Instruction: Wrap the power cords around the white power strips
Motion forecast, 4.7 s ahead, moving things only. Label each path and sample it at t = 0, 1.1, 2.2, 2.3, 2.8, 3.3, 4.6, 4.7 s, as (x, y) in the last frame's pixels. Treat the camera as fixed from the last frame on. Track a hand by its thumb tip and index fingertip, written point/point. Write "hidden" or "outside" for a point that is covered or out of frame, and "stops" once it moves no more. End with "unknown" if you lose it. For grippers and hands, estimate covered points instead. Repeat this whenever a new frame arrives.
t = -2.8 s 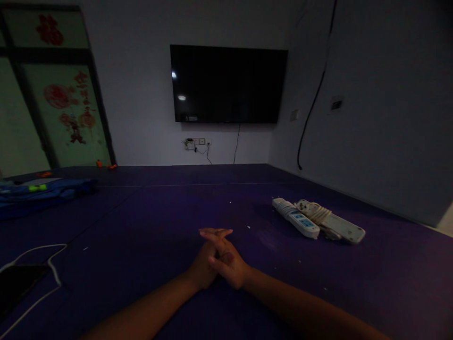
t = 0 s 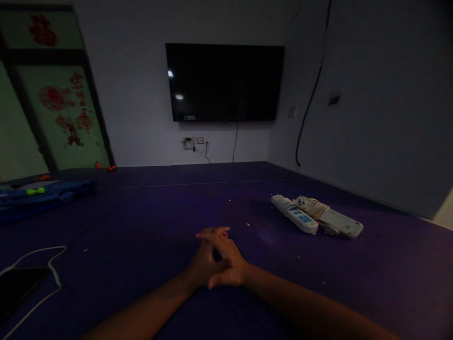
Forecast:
left hand: (231, 268)/(227, 230) (229, 255)/(228, 236) (231, 256)/(229, 234) (231, 257)/(229, 235) (230, 255)/(227, 234) (231, 256)/(228, 233) (233, 277)/(227, 233) (235, 274)/(227, 232)
right hand: (204, 297)/(196, 239) (204, 269)/(196, 238) (206, 261)/(196, 240) (205, 264)/(195, 240) (203, 266)/(196, 238) (204, 262)/(196, 239) (204, 299)/(195, 238) (203, 302)/(195, 237)

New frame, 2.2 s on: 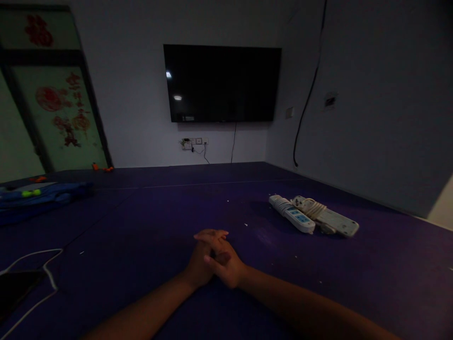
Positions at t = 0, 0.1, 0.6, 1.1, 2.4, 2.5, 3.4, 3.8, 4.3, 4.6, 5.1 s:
left hand: (229, 256)/(227, 234) (229, 257)/(227, 236) (228, 256)/(225, 234) (229, 257)/(226, 233) (231, 277)/(225, 233) (233, 275)/(225, 233) (229, 259)/(226, 236) stops
right hand: (204, 262)/(194, 241) (203, 265)/(193, 241) (201, 267)/(194, 239) (202, 263)/(194, 240) (202, 300)/(193, 239) (201, 303)/(193, 238) (202, 269)/(192, 242) (201, 267)/(192, 243) (201, 267)/(191, 243) (202, 265)/(191, 245) (200, 275)/(193, 241)

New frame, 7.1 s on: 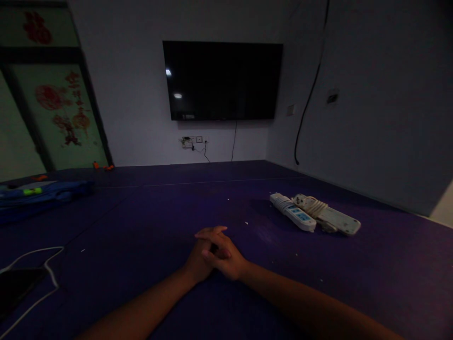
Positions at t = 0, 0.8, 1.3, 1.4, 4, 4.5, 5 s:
left hand: (229, 252)/(226, 229) (230, 253)/(226, 229) (228, 252)/(226, 229) (227, 252)/(226, 230) (234, 261)/(238, 254) stops
right hand: (203, 256)/(195, 238) (204, 255)/(195, 240) (202, 260)/(195, 238) (201, 265)/(195, 238) (309, 211)/(307, 198) (305, 209)/(305, 197) (308, 207)/(306, 195)

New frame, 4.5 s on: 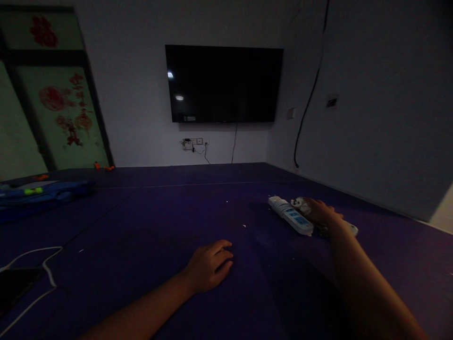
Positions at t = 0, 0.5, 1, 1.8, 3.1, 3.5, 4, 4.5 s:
white power strip with cord: (323, 217) (325, 217) (297, 175) (205, 252) (207, 251) (217, 241) (210, 244) (212, 232)
left hand: (230, 264)/(234, 259) (230, 264)/(234, 260) (229, 262)/(233, 256) (197, 231)/(216, 233) (197, 236)/(195, 219) (186, 230)/(189, 227) (169, 228)/(174, 223) (146, 213)/(147, 214)
right hand: (303, 213)/(303, 200) (306, 210)/(304, 199) (281, 172)/(289, 161) (217, 224)/(202, 229) (207, 245)/(209, 228) (212, 240)/(217, 217) (218, 259)/(216, 213) (220, 250)/(224, 209)

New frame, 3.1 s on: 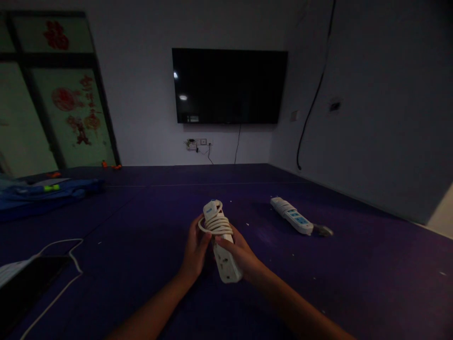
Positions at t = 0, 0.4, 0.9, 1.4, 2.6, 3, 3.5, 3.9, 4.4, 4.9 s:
white power strip with cord: (222, 241) (228, 234) (222, 236) (223, 227) (233, 230) (224, 231) (219, 234) (235, 221) (233, 227) (228, 228)
left hand: (208, 231)/(204, 216) (197, 226)/(199, 223) (183, 223)/(186, 220) (161, 210)/(161, 211) (214, 241)/(218, 226) (205, 234)/(209, 229) (185, 220)/(188, 219) (192, 219)/(192, 223) (196, 225)/(190, 208) (209, 238)/(210, 227)
right hand: (217, 238)/(217, 225) (221, 235)/(224, 215) (225, 252)/(223, 211) (228, 244)/(231, 208) (224, 232)/(236, 209) (222, 243)/(234, 211) (230, 250)/(224, 212) (228, 232)/(242, 205) (225, 233)/(233, 210) (220, 238)/(236, 208)

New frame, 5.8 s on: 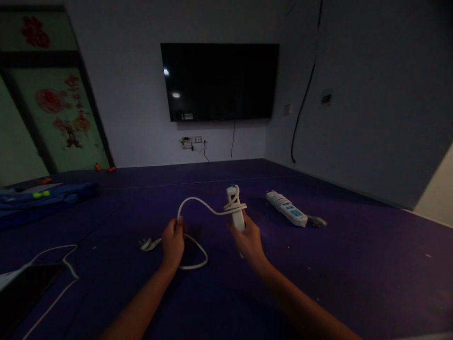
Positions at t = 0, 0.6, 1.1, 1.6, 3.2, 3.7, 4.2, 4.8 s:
white power strip with cord: (237, 216) (227, 225) (227, 216) (229, 218) (230, 228) (231, 241) (233, 247) (233, 247)
left hand: (181, 217)/(184, 225) (167, 216)/(169, 219) (176, 217)/(165, 214) (205, 232)/(195, 207) (169, 219)/(179, 224) (165, 218)/(175, 225) (169, 218)/(178, 224) (185, 213)/(190, 216)
right hand: (232, 226)/(231, 214) (235, 239)/(228, 215) (234, 231)/(228, 205) (228, 231)/(226, 209) (230, 226)/(224, 224) (229, 236)/(225, 235) (231, 238)/(226, 238) (236, 220)/(231, 206)

